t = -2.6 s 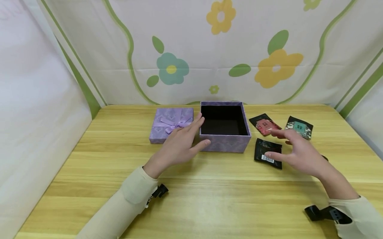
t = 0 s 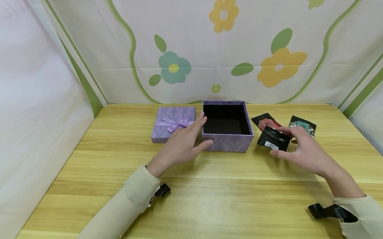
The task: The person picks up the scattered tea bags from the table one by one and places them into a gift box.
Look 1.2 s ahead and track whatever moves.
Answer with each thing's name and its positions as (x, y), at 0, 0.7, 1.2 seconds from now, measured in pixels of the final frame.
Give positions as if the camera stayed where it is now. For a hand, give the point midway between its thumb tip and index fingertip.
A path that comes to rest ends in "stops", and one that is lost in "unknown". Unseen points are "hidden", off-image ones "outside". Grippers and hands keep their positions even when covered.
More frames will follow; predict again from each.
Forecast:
black tea bag with barcode: (274, 139) (277, 126) (274, 117)
right hand: (275, 141) (278, 123) (274, 114)

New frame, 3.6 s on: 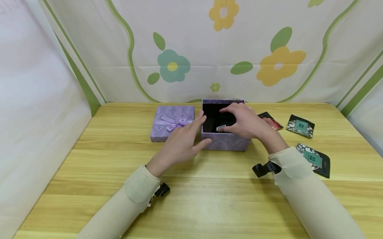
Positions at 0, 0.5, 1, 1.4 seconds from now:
right hand: (220, 121) (220, 123) (219, 122) (227, 111)

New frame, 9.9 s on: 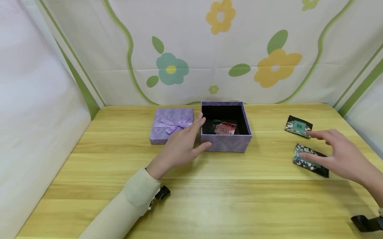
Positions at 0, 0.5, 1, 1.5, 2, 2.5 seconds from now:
green floral tea bag: (311, 161) (311, 159) (311, 159) (308, 157) (296, 139) (280, 127)
right hand: (307, 145) (312, 156) (312, 159) (310, 156) (296, 140) (280, 128)

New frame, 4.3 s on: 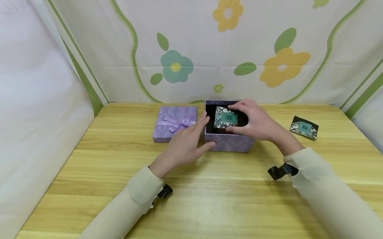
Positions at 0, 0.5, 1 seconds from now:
green floral tea bag: (230, 118) (227, 123) (224, 128)

